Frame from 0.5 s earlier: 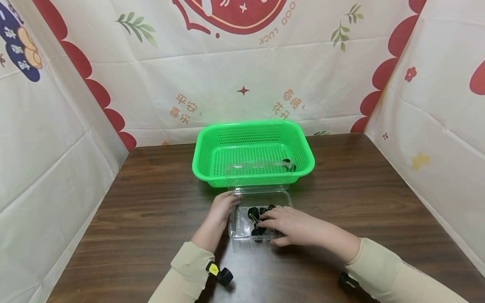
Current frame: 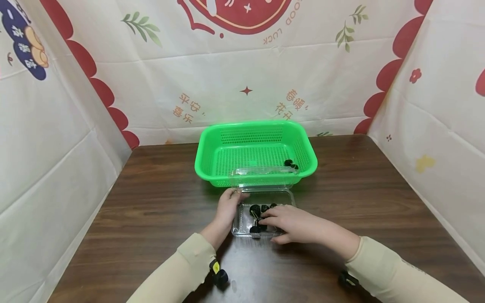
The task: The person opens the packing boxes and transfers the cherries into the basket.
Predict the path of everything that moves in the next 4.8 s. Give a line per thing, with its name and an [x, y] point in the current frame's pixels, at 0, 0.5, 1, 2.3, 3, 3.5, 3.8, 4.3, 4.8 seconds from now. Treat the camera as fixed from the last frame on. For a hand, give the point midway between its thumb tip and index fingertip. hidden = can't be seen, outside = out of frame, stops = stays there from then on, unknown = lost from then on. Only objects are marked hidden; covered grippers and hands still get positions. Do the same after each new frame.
pair of dark cherries on a stem: [259, 210] [259, 210] [259, 210] [259, 210] [263, 209] [267, 211] [266, 207] [266, 209] [269, 209]
right hand: [273, 232] [273, 230] [273, 230] [281, 208] [277, 209] [281, 204] [282, 203] [285, 204] [292, 203]

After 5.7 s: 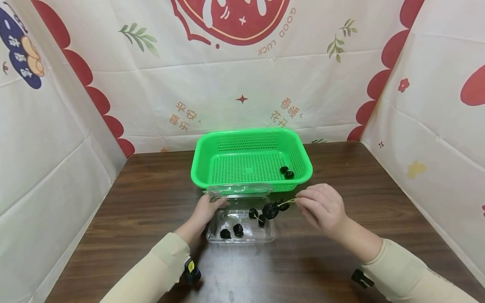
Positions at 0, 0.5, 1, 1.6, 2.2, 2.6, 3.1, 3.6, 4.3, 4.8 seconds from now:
clear plastic clamshell box: [240, 217] [232, 217] [227, 218] [219, 219] stops
green plastic basket: [252, 161] [252, 161] [252, 161] [252, 161] [252, 161] [252, 161] [252, 161] [252, 160] [259, 161] [274, 160]
pair of dark cherries on a stem: [273, 209] [277, 179] [272, 163] [266, 161] [267, 169] [270, 174] [270, 173] [319, 174] stops
left hand: [234, 197] [227, 199] [221, 201] [215, 200] stops
right hand: [305, 201] [307, 173] [297, 164] [287, 161] [284, 168] [282, 170] [277, 171] [277, 188] [285, 187] [300, 188]

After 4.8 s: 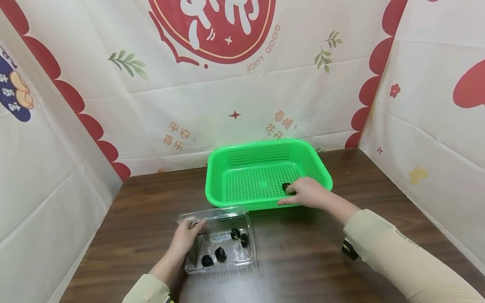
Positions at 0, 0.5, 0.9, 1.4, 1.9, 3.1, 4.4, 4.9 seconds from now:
clear plastic clamshell box: [219, 241] [220, 241] [220, 239] [213, 227] [206, 212] [214, 201] [216, 196] [216, 194]
green plastic basket: [268, 174] [281, 174] [293, 173] [299, 173] stops
left hand: [213, 223] [214, 223] [213, 224] [206, 218] [201, 207] [204, 194] [205, 194] [203, 190]
right hand: [297, 201] [311, 200] [325, 199] [333, 198] stops

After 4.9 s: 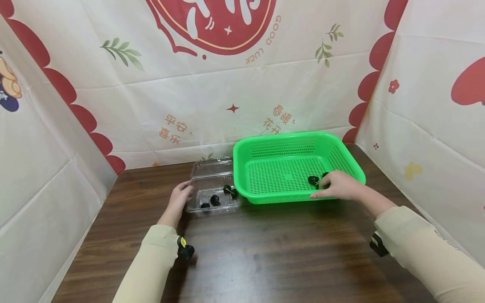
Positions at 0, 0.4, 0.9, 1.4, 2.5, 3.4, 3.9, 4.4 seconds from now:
right hand: [330, 194] [330, 194] [330, 194] [330, 192] [321, 187] [278, 182] [257, 188] [245, 191]

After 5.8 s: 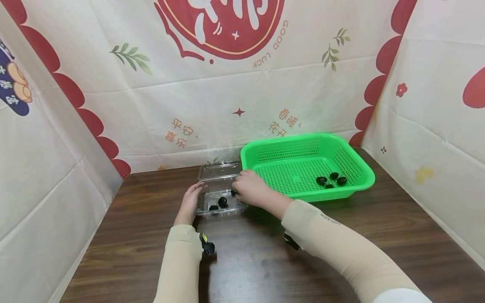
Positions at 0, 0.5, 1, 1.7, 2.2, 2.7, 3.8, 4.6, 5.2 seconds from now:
pair of dark cherries on a stem: [234, 193] [234, 194] [234, 194] [234, 200] [228, 196] [225, 191] [236, 175] [246, 170] [253, 171]
right hand: [244, 194] [244, 195] [246, 195] [245, 192] [241, 188] [238, 184] [252, 171] [264, 167] [271, 166]

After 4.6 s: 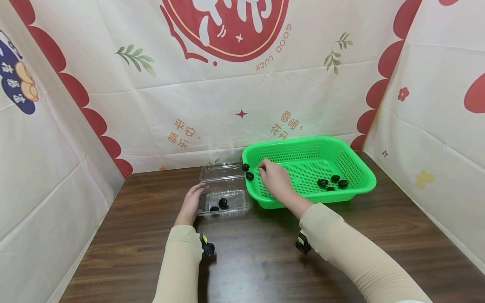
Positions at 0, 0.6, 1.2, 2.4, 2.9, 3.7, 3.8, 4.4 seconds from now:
pair of dark cherries on a stem: [248, 172] [255, 173] [263, 173] [281, 171] [288, 175] [293, 179] [293, 179] [297, 182]
right hand: [266, 169] [272, 168] [280, 167] [300, 167] [305, 169] stops

